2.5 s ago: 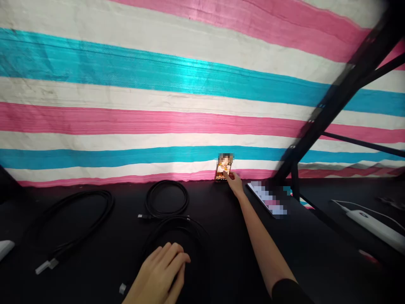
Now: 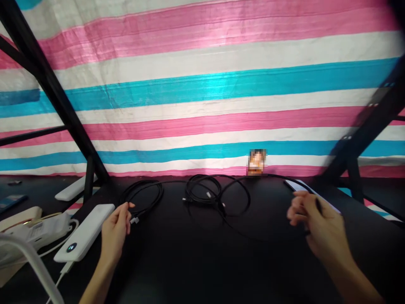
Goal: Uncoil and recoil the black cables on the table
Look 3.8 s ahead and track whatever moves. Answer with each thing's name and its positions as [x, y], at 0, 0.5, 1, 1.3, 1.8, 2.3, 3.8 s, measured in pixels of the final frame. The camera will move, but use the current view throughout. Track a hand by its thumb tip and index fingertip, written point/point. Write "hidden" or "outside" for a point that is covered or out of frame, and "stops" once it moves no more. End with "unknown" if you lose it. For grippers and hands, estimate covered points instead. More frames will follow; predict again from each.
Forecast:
long black HDMI cable: [218, 196] [228, 213] [240, 234] [241, 235] [219, 234] [227, 223] [217, 206]

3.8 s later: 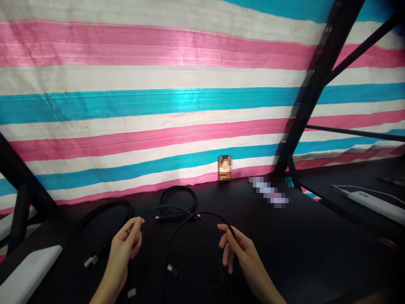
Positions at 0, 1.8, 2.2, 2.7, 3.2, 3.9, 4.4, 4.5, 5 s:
long black HDMI cable: [189, 220] [221, 255] [214, 247] [207, 245] [200, 246] [197, 228] [195, 205] [202, 234] [192, 253]
left hand: [144, 218]/[146, 223] [77, 219]/[80, 224] [147, 234]/[145, 223] [183, 227]/[191, 217] [207, 233]/[203, 214] [126, 216]/[130, 216] [77, 220]/[78, 220] [81, 221]/[80, 220] [150, 212]/[151, 222]
right hand: [225, 229]/[216, 227] [311, 214]/[312, 214] [238, 216]/[234, 209] [228, 232]/[222, 229] [209, 250]/[198, 218] [262, 200]/[270, 206] unknown

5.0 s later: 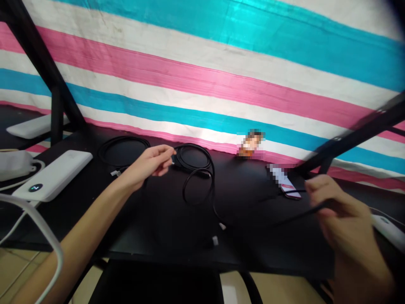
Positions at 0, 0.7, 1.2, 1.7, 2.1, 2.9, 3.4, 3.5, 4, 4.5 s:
long black HDMI cable: [212, 198] [198, 180] [215, 169] [215, 177] [217, 196] [205, 163] [192, 179] [189, 180] stops
left hand: [178, 151]/[176, 161] [193, 162]/[197, 166] [193, 170]/[188, 158] [202, 178]/[183, 192] [199, 188]/[190, 172] [185, 154]/[183, 174] [182, 172]/[177, 174] [177, 170]/[173, 170] [169, 164]/[167, 164] [167, 164]/[165, 164]
right hand: [310, 209]/[308, 209] [209, 173]/[210, 172] [272, 173]/[258, 197] [213, 190]/[224, 148] [217, 210]/[211, 203] [227, 158]/[215, 160] [247, 153]/[254, 152] [245, 152]/[252, 151] [248, 150]/[255, 145] [247, 152]/[254, 148]

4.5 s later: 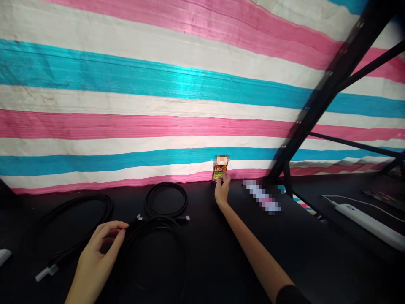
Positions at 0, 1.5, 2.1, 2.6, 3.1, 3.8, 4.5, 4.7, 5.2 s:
long black HDMI cable: [155, 245] [155, 248] [155, 255] [167, 242] [164, 233] [164, 236] [153, 248] [154, 246] [161, 235]
left hand: [125, 230]/[125, 227] [132, 241]/[128, 230] [136, 233]/[134, 227] [141, 232]/[140, 213] [122, 233]/[120, 210] [122, 233]/[151, 225] [144, 255]/[147, 241] [142, 259]/[148, 248] [112, 242]/[112, 280]
right hand: [219, 178]/[224, 172] [191, 182]/[191, 181] [152, 225]/[146, 220] [160, 215]/[150, 212] [161, 205]/[155, 202] [161, 204]/[155, 203] [144, 260]/[138, 241] [146, 257]/[145, 249] [168, 229]/[173, 236]

